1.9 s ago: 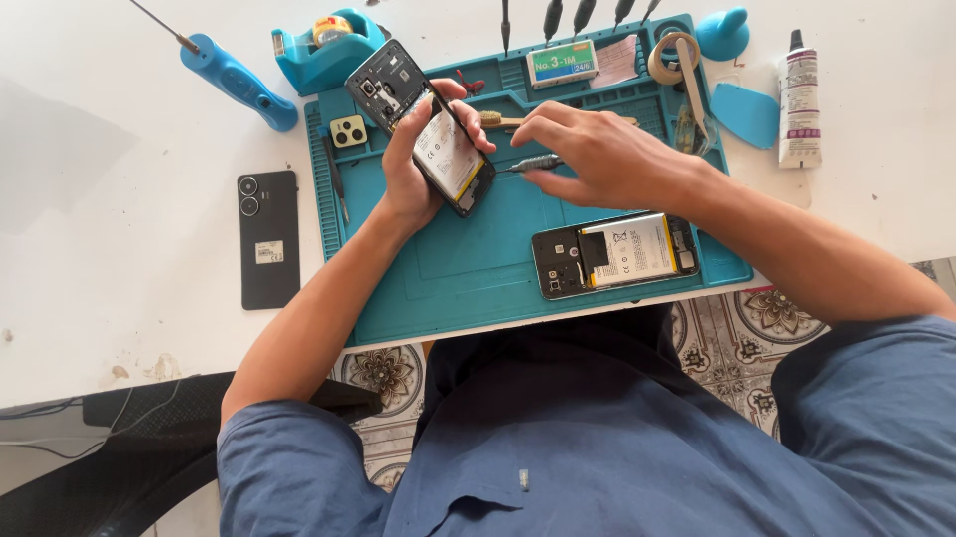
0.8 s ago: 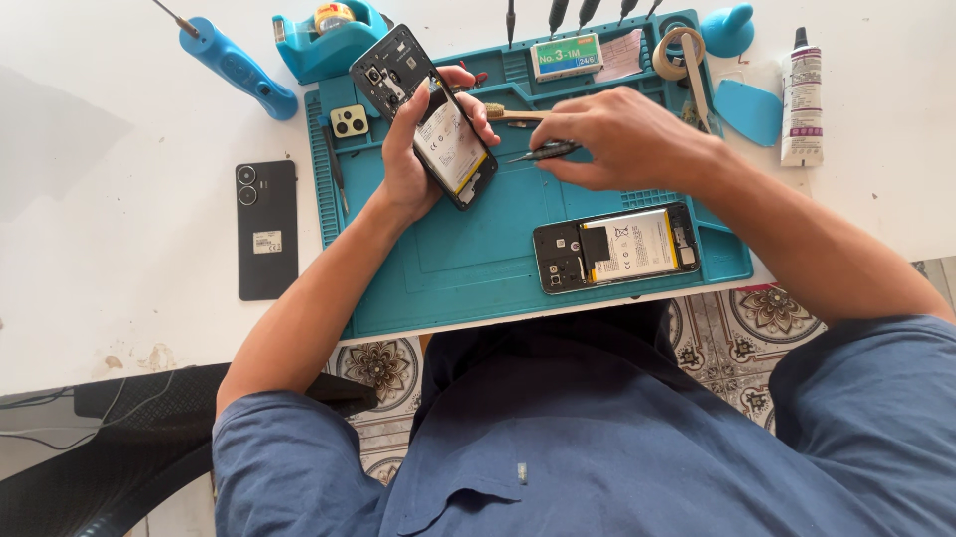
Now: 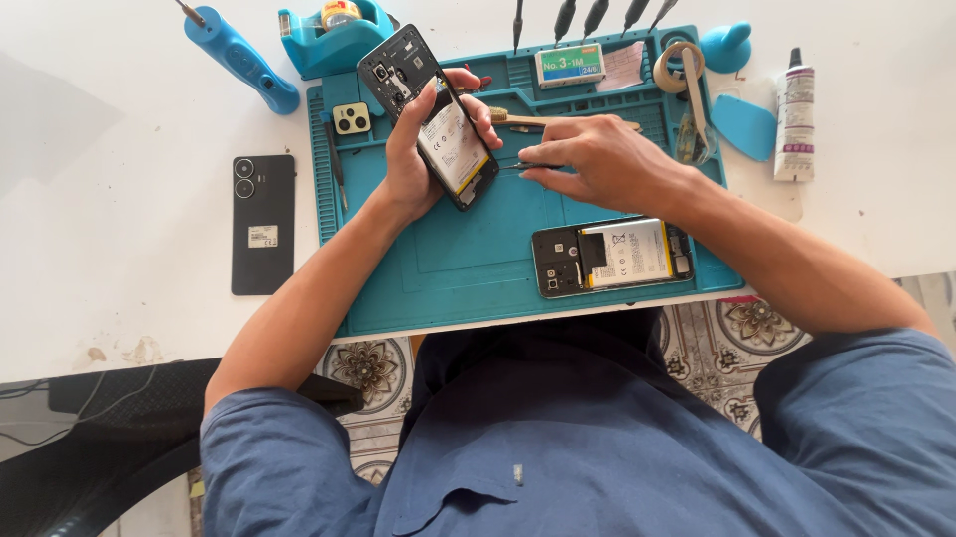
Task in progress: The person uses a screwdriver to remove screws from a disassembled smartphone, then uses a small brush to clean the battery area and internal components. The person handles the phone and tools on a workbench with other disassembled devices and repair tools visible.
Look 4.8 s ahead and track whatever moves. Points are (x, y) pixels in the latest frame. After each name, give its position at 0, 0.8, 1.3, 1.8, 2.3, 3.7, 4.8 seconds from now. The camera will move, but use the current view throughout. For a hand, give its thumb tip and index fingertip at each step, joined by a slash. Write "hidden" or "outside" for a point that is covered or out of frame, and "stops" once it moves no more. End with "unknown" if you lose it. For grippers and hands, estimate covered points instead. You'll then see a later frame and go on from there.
dark precision screwdriver: (556, 163) (540, 179) (578, 152) (570, 147) (552, 162) stops
left hand: (426, 82)/(478, 80) (430, 86)/(479, 84) (436, 88)/(484, 87) (413, 71)/(481, 64) (414, 73)/(479, 54) stops
right hand: (529, 181)/(521, 161) (528, 196)/(515, 180) (550, 163)/(551, 149) (548, 167)/(549, 147) (524, 179)/(532, 162) (525, 178)/(542, 163) (524, 178)/(537, 143)

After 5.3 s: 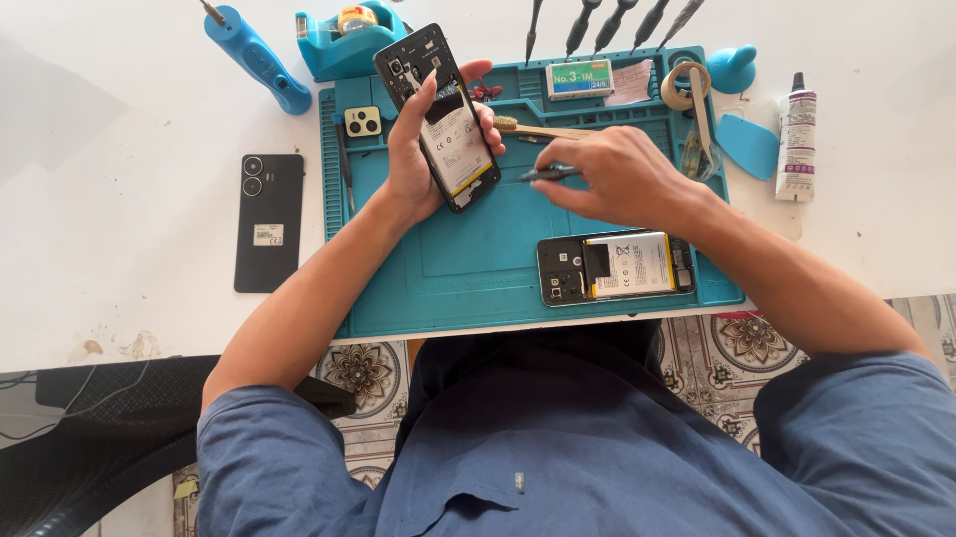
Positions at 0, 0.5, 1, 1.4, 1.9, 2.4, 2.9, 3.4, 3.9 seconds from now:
dark precision screwdriver: (557, 172) (556, 164) (549, 167) (555, 164) (554, 165) (572, 158) (567, 166) (563, 173) (540, 173)
right hand: (540, 192)/(544, 168) (536, 178)/(542, 157) (530, 177)/(544, 166) (532, 187)/(544, 114) (541, 189)/(548, 122) (564, 173)/(557, 153) (552, 198)/(510, 168) (549, 183)/(550, 159) (526, 190)/(518, 168)

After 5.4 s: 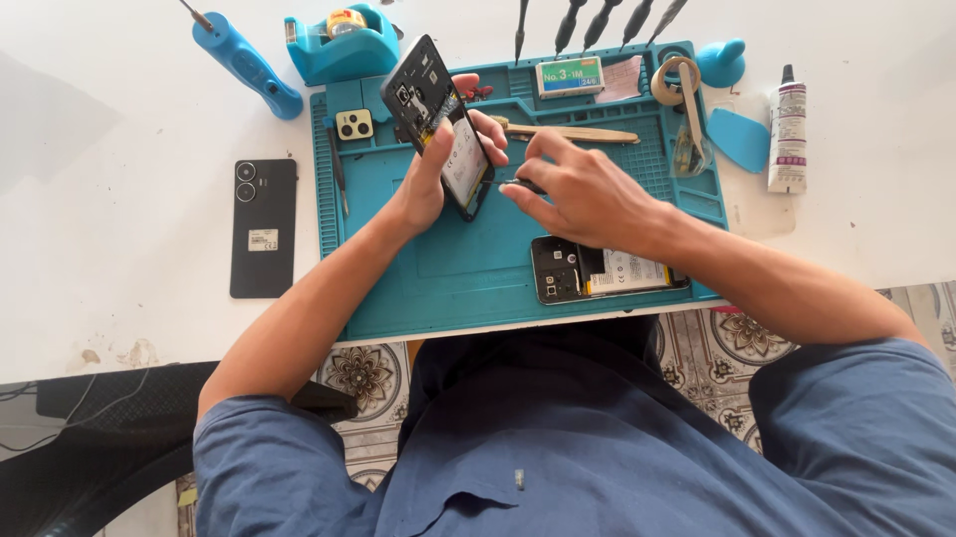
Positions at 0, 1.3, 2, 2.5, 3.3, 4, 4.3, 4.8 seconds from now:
left hand: (439, 124)/(476, 78) (425, 106)/(484, 91) (422, 101)/(486, 93) (425, 98)/(487, 95) (427, 97)/(489, 96) (432, 102)/(491, 97) stops
right hand: (510, 197)/(524, 180) (509, 206)/(529, 163) (517, 175)/(544, 183) (520, 193)/(525, 157) (523, 180)/(540, 172) (529, 189)/(532, 166) (517, 187)/(520, 172) (521, 194)/(512, 173)

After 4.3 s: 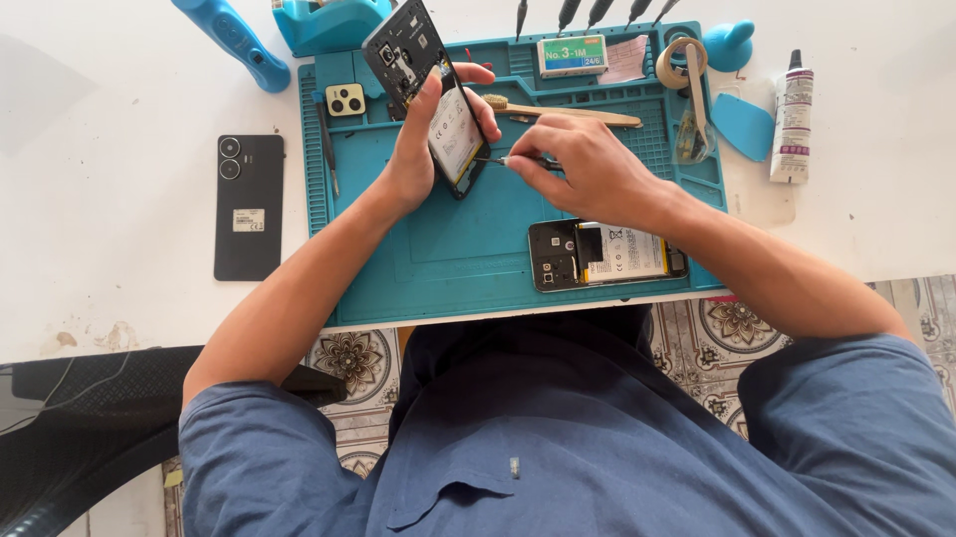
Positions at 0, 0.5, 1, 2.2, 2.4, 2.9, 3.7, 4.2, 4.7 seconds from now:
opened smartphone with exposed battery: (427, 98) (428, 98) (428, 97) (430, 100) (417, 94) (377, 95) (455, 137) (448, 179) (466, 206)
dark precision screwdriver: (539, 163) (539, 163) (539, 161) (539, 133) (542, 110) (538, 137) (564, 105) (565, 111) (549, 137)
left hand: (427, 79)/(488, 76) (430, 80)/(488, 75) (430, 78)/(488, 76) (431, 89)/(482, 71) (431, 79)/(448, 52) (281, 45)/(371, 32) (450, 177)/(441, 91) (430, 196)/(432, 139) (483, 182)/(457, 147)
right hand: (513, 172)/(517, 156) (518, 180)/(508, 158) (515, 175)/(512, 153) (527, 150)/(529, 126) (539, 112)/(539, 91) (532, 146)/(538, 133) (563, 93)/(592, 107) (557, 103)/(586, 110) (535, 134)/(558, 135)

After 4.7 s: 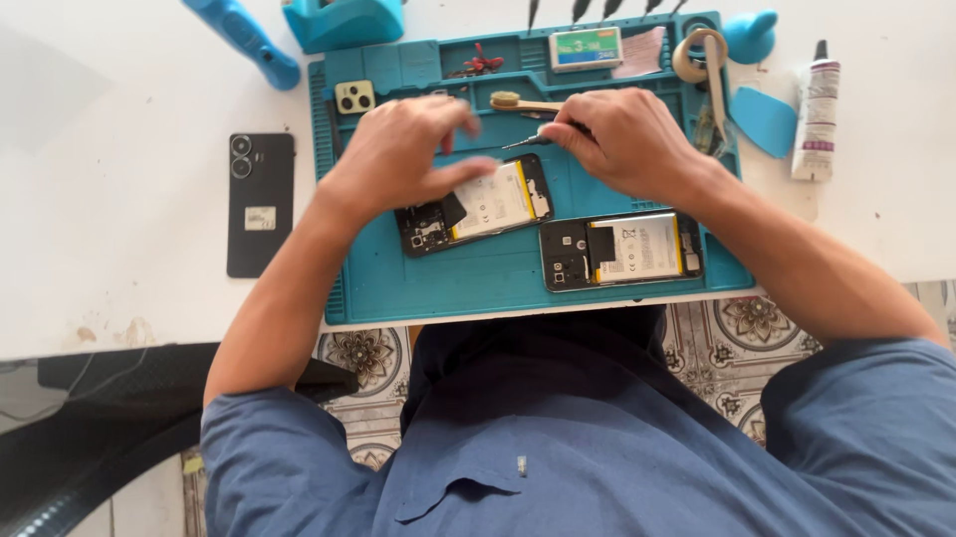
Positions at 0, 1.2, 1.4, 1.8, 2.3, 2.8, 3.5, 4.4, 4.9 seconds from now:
dark precision screwdriver: (559, 134) (586, 105) (598, 90) (581, 104) (561, 129) (568, 117) (559, 130) (560, 122) (569, 112)
left hand: (491, 179)/(465, 144) (494, 136)/(487, 119) (489, 217)/(489, 123) (491, 245)/(505, 138) (459, 131)/(459, 113) (464, 186)/(467, 161) (462, 230)/(491, 145) (518, 169)/(507, 158) (487, 124)/(480, 117)
right hand: (545, 131)/(568, 132) (556, 109)/(572, 92) (565, 101)/(578, 85) (562, 119)/(609, 70) (547, 149)/(577, 106) (554, 130)/(597, 89) (544, 151)/(580, 106) (551, 139)/(597, 97) (555, 125)/(587, 83)

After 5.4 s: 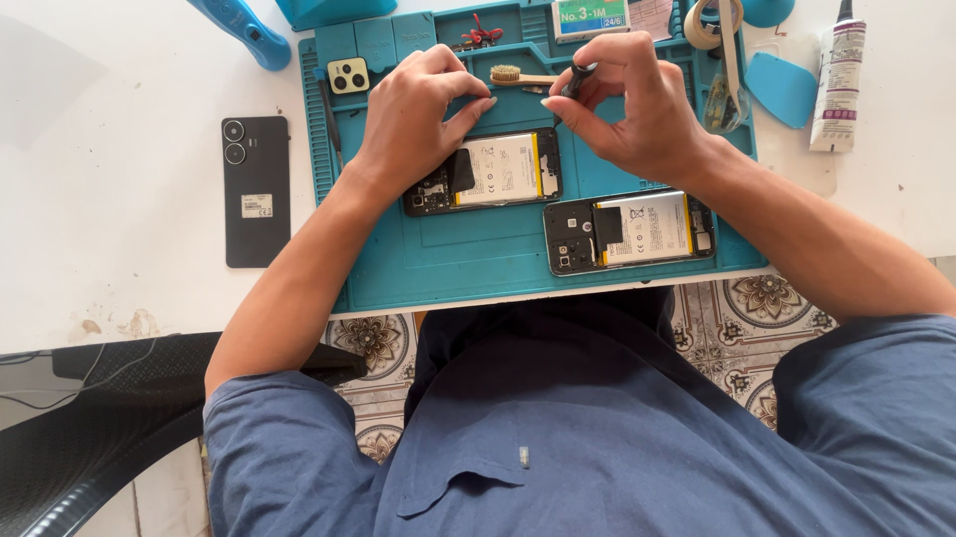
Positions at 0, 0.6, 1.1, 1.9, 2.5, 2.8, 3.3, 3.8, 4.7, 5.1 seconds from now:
dark precision screwdriver: (571, 88) (577, 82) (576, 100) (582, 95) (577, 77) (578, 72) (573, 102) (565, 156) stops
left hand: (488, 104)/(480, 95) (557, 131)/(557, 82) (558, 126)/(546, 114) (520, 77)/(512, 88) (547, 143)/(537, 108) (538, 124)/(531, 110) (462, 91)/(460, 88) (506, 187)/(518, 116) (514, 205)/(526, 136) (543, 216)/(544, 132)
right hand: (555, 105)/(588, 57) (568, 104)/(595, 80) (571, 96)/(599, 95) (591, 69)/(617, 67) (597, 44)/(629, 45) (606, 42)/(636, 44) (593, 74)/(618, 69) (564, 136)/(591, 122) stops

